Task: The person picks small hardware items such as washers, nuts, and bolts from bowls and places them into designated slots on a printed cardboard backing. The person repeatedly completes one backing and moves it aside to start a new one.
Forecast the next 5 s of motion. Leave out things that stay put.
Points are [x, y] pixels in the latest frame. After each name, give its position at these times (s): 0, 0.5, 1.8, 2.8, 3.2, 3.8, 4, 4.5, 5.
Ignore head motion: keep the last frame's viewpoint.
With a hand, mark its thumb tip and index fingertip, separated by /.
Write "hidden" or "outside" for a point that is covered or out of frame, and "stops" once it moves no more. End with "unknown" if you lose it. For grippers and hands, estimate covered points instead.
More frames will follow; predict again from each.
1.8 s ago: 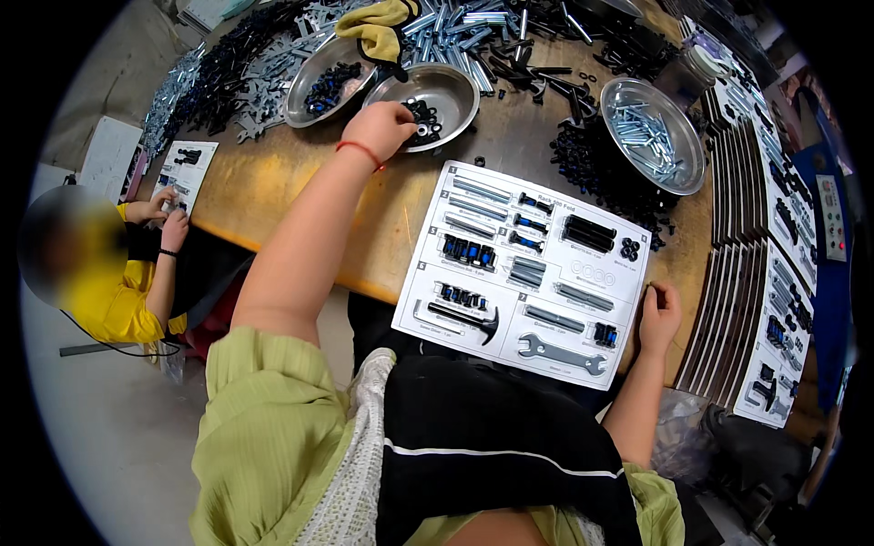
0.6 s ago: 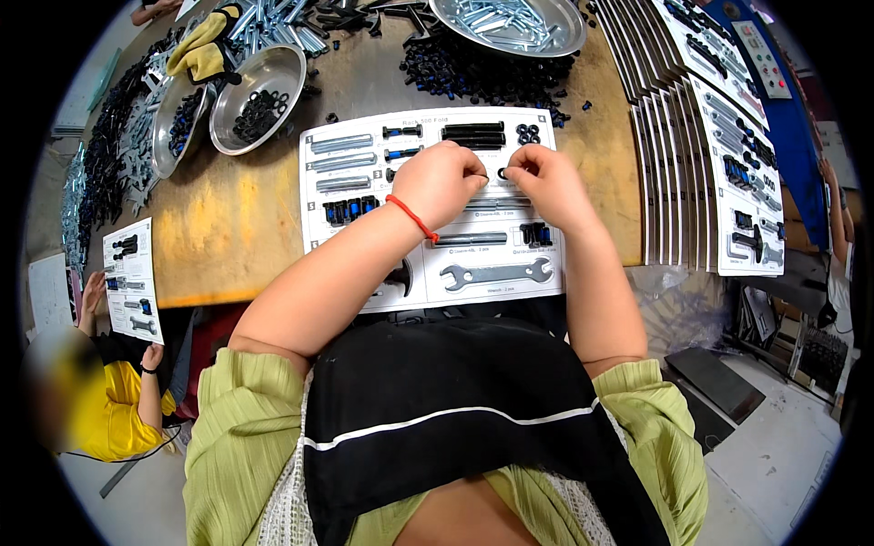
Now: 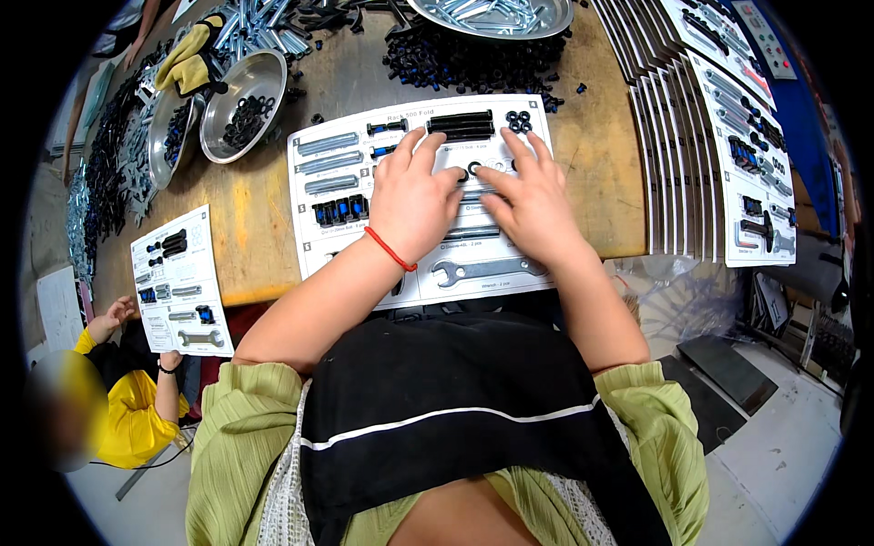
printed cardboard backing with hardware: [421, 202] [421, 202] [426, 202] [433, 198] [452, 202] [714, 187] [744, 191] [739, 177] [732, 179]
bunch of black washers: [478, 169] [481, 166] [771, 173] stops
left hand: [454, 190]/[458, 176] [462, 195]/[462, 171] [293, 221]/[273, 200] [290, 203]/[302, 194] [245, 208]/[276, 181] [634, 84]/[647, 78] [715, 120]/[714, 111] [714, 131]/[708, 119] [694, 127]/[682, 123]
right hand: [490, 194]/[485, 172] [482, 198]/[483, 172] [557, 205]/[570, 173] [581, 192]/[581, 167] [661, 207]/[653, 168] [812, 208]/[801, 192] [820, 209]/[800, 201] [807, 191]/[783, 186] [812, 199]/[806, 192]

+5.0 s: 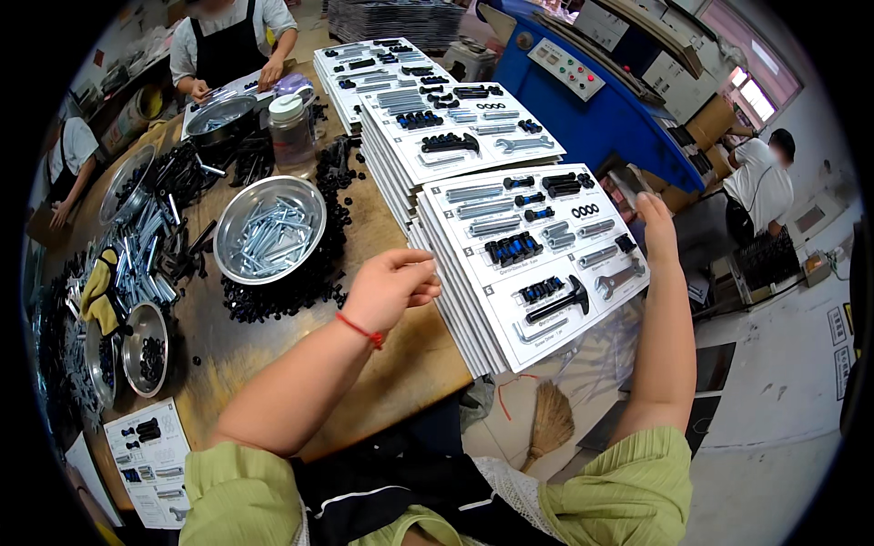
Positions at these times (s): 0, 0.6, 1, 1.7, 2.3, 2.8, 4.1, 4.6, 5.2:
printed cardboard backing with hardware: [550, 248] [541, 233] stops
printed cardboard backing with hardware: [150, 461] [150, 461] [214, 450] [225, 446] [261, 434] [285, 416] stops
left hand: [430, 263]/[431, 259] [178, 409]/[184, 414] [145, 490]/[143, 490] [154, 474]/[151, 473] [192, 465]/[190, 455] [179, 399]/[181, 406] [173, 386]/[178, 397] stops
right hand: [643, 195]/[637, 192] [391, 347]/[381, 338] [371, 346]/[367, 345] [312, 378]/[311, 376] [330, 372]/[334, 362] [275, 324]/[278, 303] [232, 400]/[235, 390] [179, 308]/[178, 292] [184, 313]/[193, 308]

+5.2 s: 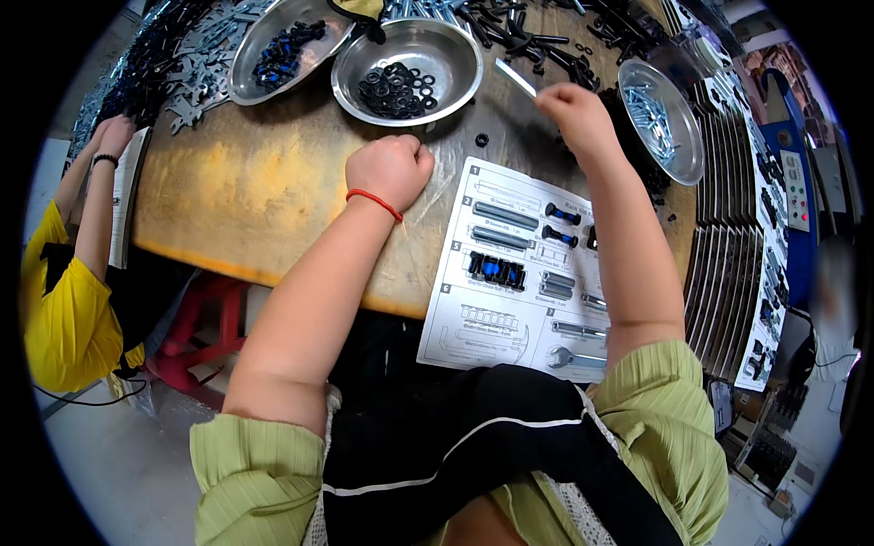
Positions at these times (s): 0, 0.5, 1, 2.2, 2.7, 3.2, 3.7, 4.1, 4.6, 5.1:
silver metal sleeve: [518, 79] [506, 193] hidden [523, 205] stops
black bolt with blue tip: hidden hidden hidden hidden hidden [551, 188] [554, 246] [553, 256] stops
black bolt with blue tip: hidden hidden hidden hidden hidden hidden [611, 282] [570, 262] stops
left hand: [421, 152]/[411, 163] [423, 149]/[409, 159] [434, 150]/[418, 165] [275, 67]/[272, 68] [271, 73]/[264, 75] [530, 192]/[519, 198] [546, 247]/[551, 238] [541, 251]/[544, 247] [547, 252]/[552, 234] [543, 129]/[535, 96]
right hand: [536, 100]/[537, 104] [530, 208]/[537, 199] [479, 182]/[485, 160] [609, 296]/[610, 290] [606, 302]/[608, 296] [588, 259]/[608, 214] [589, 279]/[596, 270] [564, 259]/[564, 255] [562, 260]/[565, 247] [649, 292]/[645, 296]

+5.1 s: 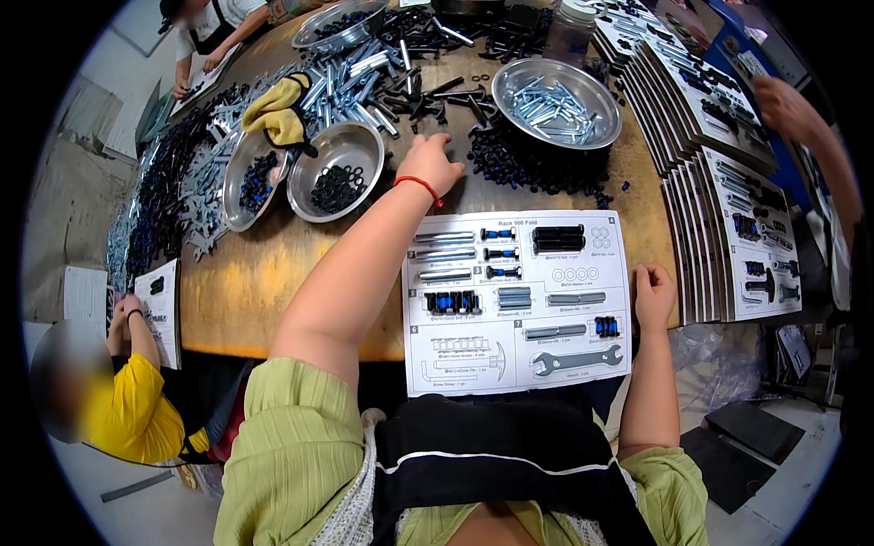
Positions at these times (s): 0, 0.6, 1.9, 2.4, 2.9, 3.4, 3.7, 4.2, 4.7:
small black and blue screw: hidden hidden [431, 256] [444, 345] stops
small black and blue screw: hidden hidden [491, 230] [452, 345] [453, 347] [461, 347] stops
small black and blue screw: hidden hidden hidden hidden hidden hidden [458, 188] [461, 193] [464, 221]
small black and blue screw: hidden hidden hidden hidden hidden hidden [469, 188] [466, 173] [497, 236]
left hand: [462, 168]/[447, 143] [464, 189]/[457, 179] [431, 250]/[431, 245] [440, 340]/[442, 334] [451, 353]/[451, 327] [420, 249]/[413, 228] [451, 186]/[447, 179] [460, 195]/[446, 198] [463, 229]/[463, 225]
right hand: [638, 267]/[636, 274] [628, 236]/[627, 241] [499, 226]/[498, 224] [462, 340]/[461, 335] [467, 353]/[465, 343] [504, 232]/[501, 214] [472, 197]/[477, 186] [471, 167]/[466, 163] [500, 238]/[499, 231]

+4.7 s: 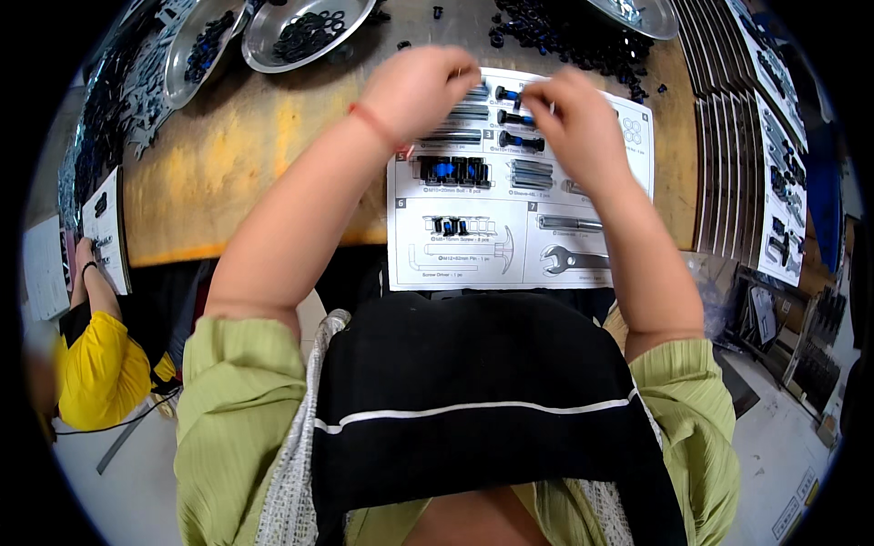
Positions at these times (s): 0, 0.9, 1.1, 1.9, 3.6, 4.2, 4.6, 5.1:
small black and blue screw: [478, 75] [472, 192] [470, 219] [469, 222] [460, 225] [438, 226] stops
small black and blue screw: [522, 98] [491, 228] [490, 227] [490, 227] [486, 225] stops
black T-handle pin: hidden hidden hidden hidden hidden hidden outside [490, 134]
left hand: [477, 84]/[474, 81] [472, 244]/[472, 225] [470, 241]/[469, 229] [464, 215]/[463, 210] [465, 235]/[466, 214] [396, 192]/[372, 151] [366, 157]/[357, 153] [345, 177]/[340, 169]
right hand: [526, 101]/[525, 93] [501, 239]/[502, 229] [498, 243]/[504, 232] [496, 238]/[501, 231] [493, 237]/[499, 235] [532, 176]/[539, 161] outside [510, 162]/[494, 154]

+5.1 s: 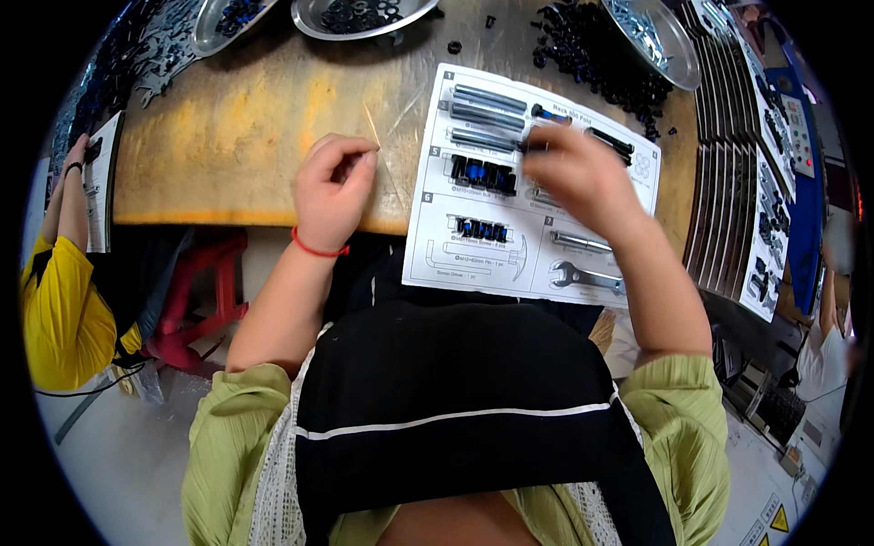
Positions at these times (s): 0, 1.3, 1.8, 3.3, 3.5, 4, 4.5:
black T-handle pin: [526, 146] [497, 257] stops
silver hex key: hidden [622, 28] [563, 168] [449, 269] stops
bunch of small black nuts: hidden hidden hidden [654, 97] [653, 92] [664, 129] [660, 127]
left hand: [374, 160]/[370, 151] [381, 154]/[373, 151] [390, 153]/[380, 151] [361, 150]/[355, 149] [352, 153]/[346, 151] [344, 155]/[340, 153] [341, 158]/[336, 155]
right hand: [540, 175]/[527, 166] [624, 42]/[622, 36] [569, 178]/[567, 167] [652, 96]/[660, 77] [647, 99]/[654, 87] [663, 129]/[665, 126] [665, 125]/[664, 127]

